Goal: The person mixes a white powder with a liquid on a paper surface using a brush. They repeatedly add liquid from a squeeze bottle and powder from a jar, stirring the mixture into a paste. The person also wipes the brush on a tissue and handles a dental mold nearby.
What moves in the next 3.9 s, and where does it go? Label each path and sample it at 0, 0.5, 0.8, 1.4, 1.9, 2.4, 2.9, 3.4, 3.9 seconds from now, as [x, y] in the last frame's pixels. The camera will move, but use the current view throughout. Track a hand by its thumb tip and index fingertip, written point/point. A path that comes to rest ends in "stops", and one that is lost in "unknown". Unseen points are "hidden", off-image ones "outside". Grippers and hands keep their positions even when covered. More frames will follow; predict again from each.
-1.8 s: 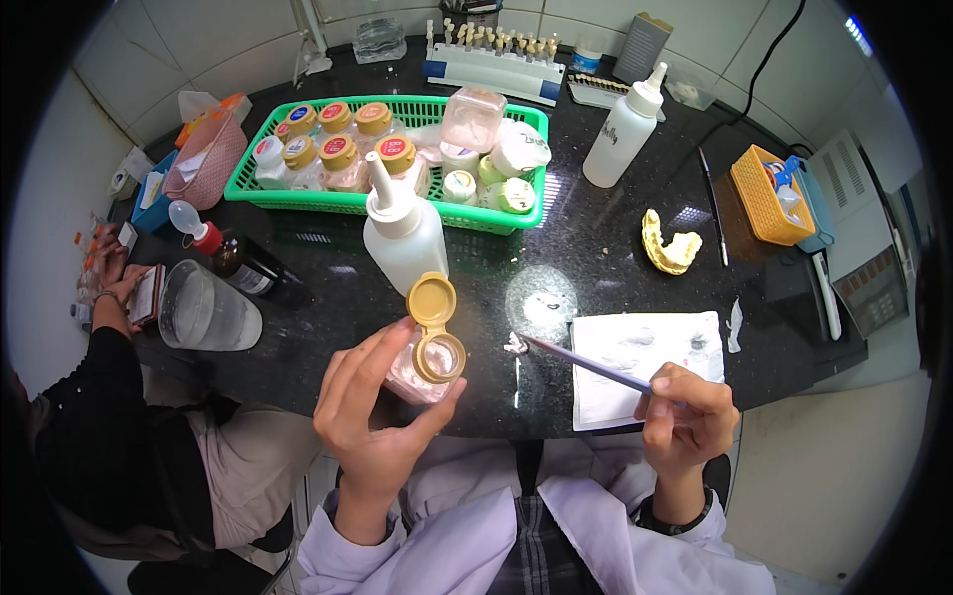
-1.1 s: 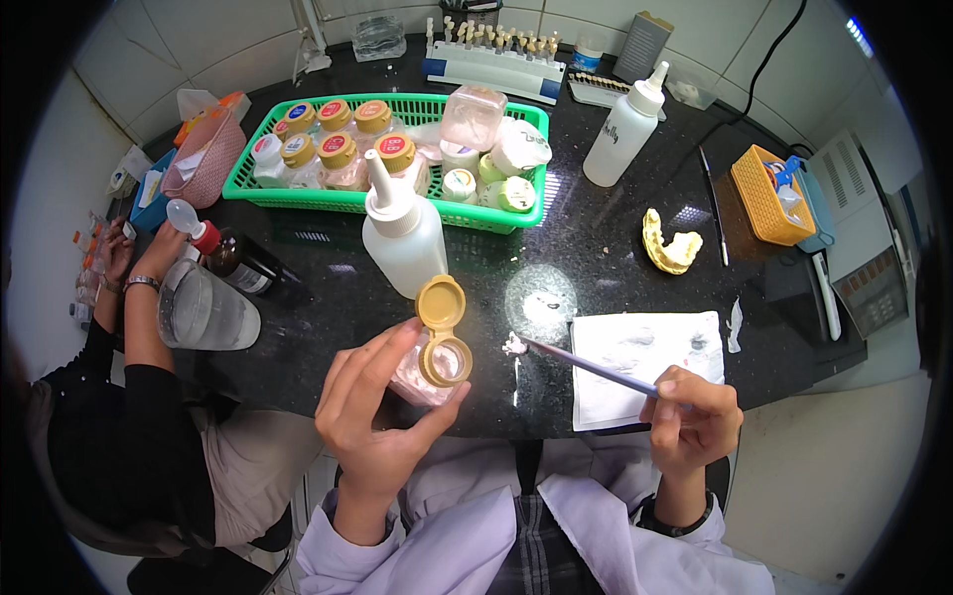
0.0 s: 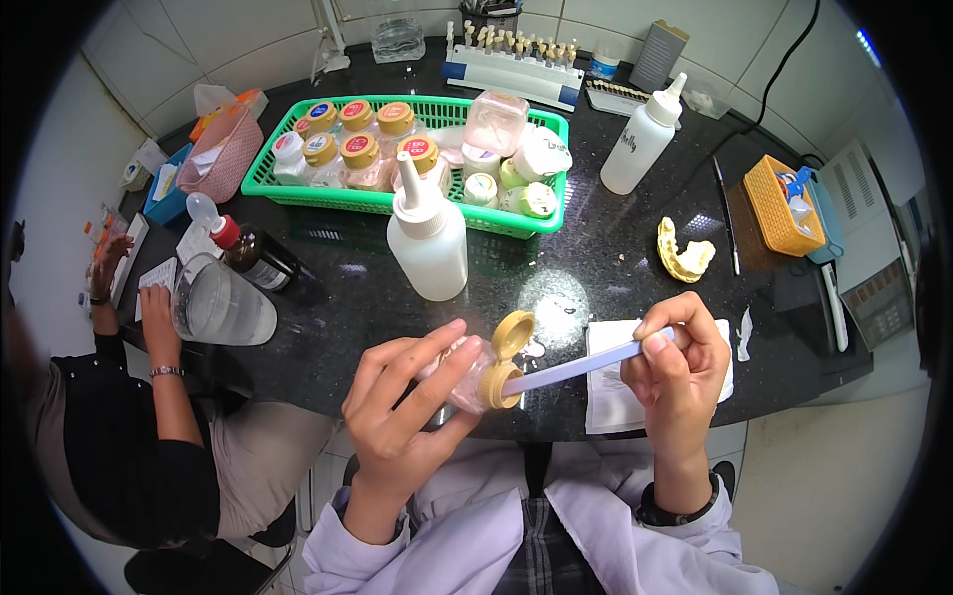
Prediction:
square powder jar with gold flip lid and red A3B label: [476, 379] [467, 374] [456, 368] [445, 394] [446, 377] stops
lilac plastic spatula: [584, 366] [604, 351] [630, 339] [652, 334] [649, 332] [627, 340] [624, 344] [632, 348] [623, 346]
left hand: [472, 402]/[470, 344] [477, 393]/[456, 332] [477, 392]/[438, 328] [489, 411]/[423, 326] [489, 396]/[436, 339] [484, 394]/[426, 335] stops
right hand: [653, 334]/[646, 330] [693, 319]/[689, 318] [716, 315]/[708, 315] [727, 321]/[720, 323] [722, 318]/[717, 319] [700, 322]/[697, 323] [690, 335]/[692, 332] [697, 351]/[701, 344] [696, 338]/[698, 335]

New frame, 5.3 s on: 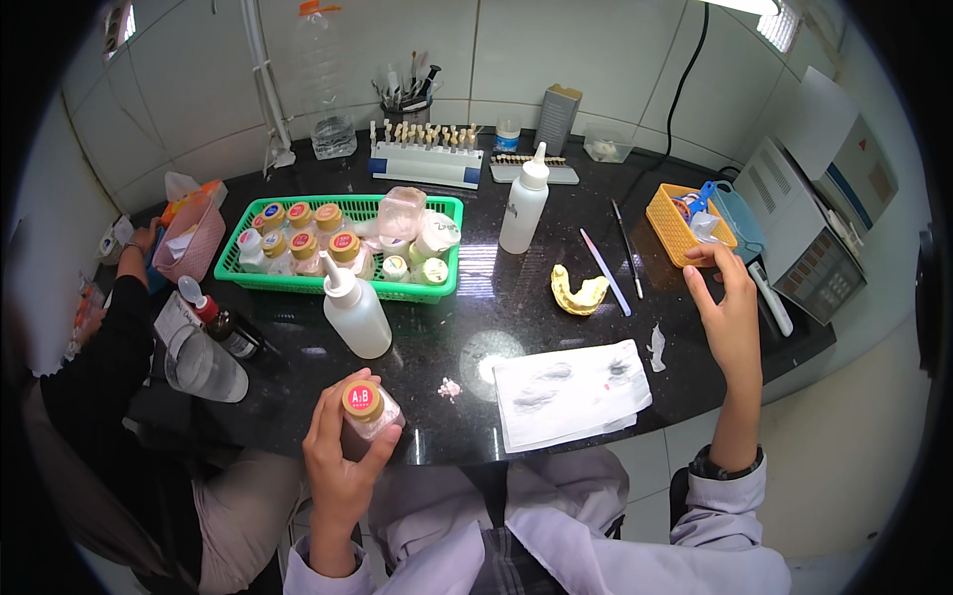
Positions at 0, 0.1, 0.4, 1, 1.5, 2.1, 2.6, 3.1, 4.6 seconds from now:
square powder jar with gold flip lid and red A3B label: [369, 409] [368, 408] [369, 406] [378, 425] [351, 460] [370, 207] [365, 214] [360, 222] [360, 222]
thin black brush with white end: [627, 250] [627, 250] [627, 250] [627, 250] [627, 250] hidden hidden hidden [768, 304]
left hand: [400, 427]/[364, 377] [398, 426]/[362, 375] [396, 423]/[362, 373] [410, 435]/[369, 396] [422, 484]/[331, 399] [341, 405]/[331, 388] [347, 401]/[334, 384] [338, 401]/[327, 389] [389, 464]/[379, 439]
right hand: [691, 271]/[697, 259] [675, 265]/[679, 249] [618, 288]/[618, 267] [415, 451]/[349, 402] [406, 472]/[317, 415] [374, 185]/[363, 173] [378, 217]/[355, 201] [473, 317]/[397, 214] [789, 327]/[767, 296]

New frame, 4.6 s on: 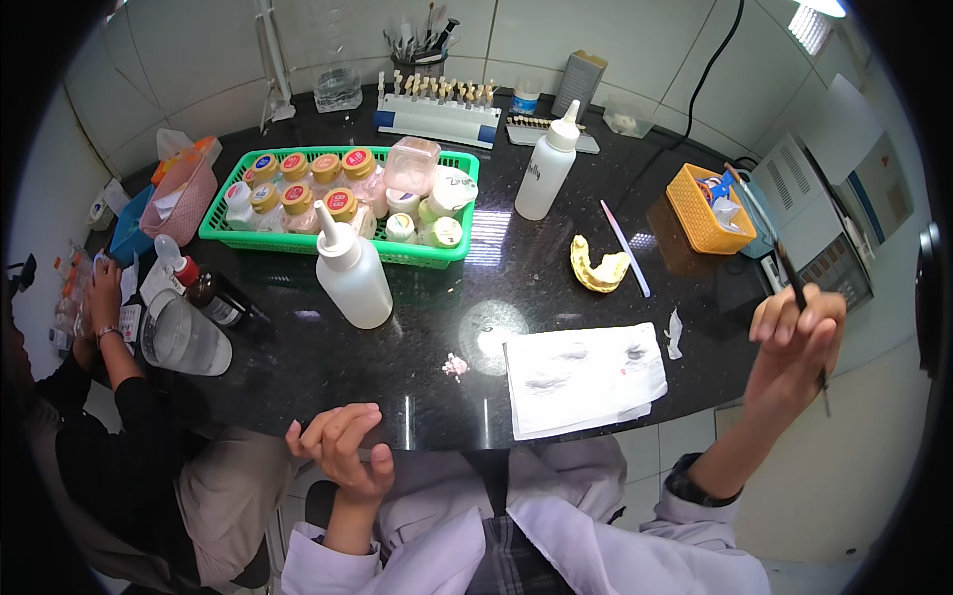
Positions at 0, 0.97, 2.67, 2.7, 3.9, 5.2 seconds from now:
thin black brush with white end: [801, 305] [545, 418] [547, 419] [546, 419] [554, 415] [546, 403]
left hand: [384, 446]/[374, 417] [380, 457]/[371, 438] [379, 459]/[367, 439] stops
right hand: [823, 333]/[802, 297] [540, 421]/[540, 405] [536, 423]/[535, 408] [537, 423]/[536, 408] [540, 422]/[540, 404] [542, 415]/[542, 393]

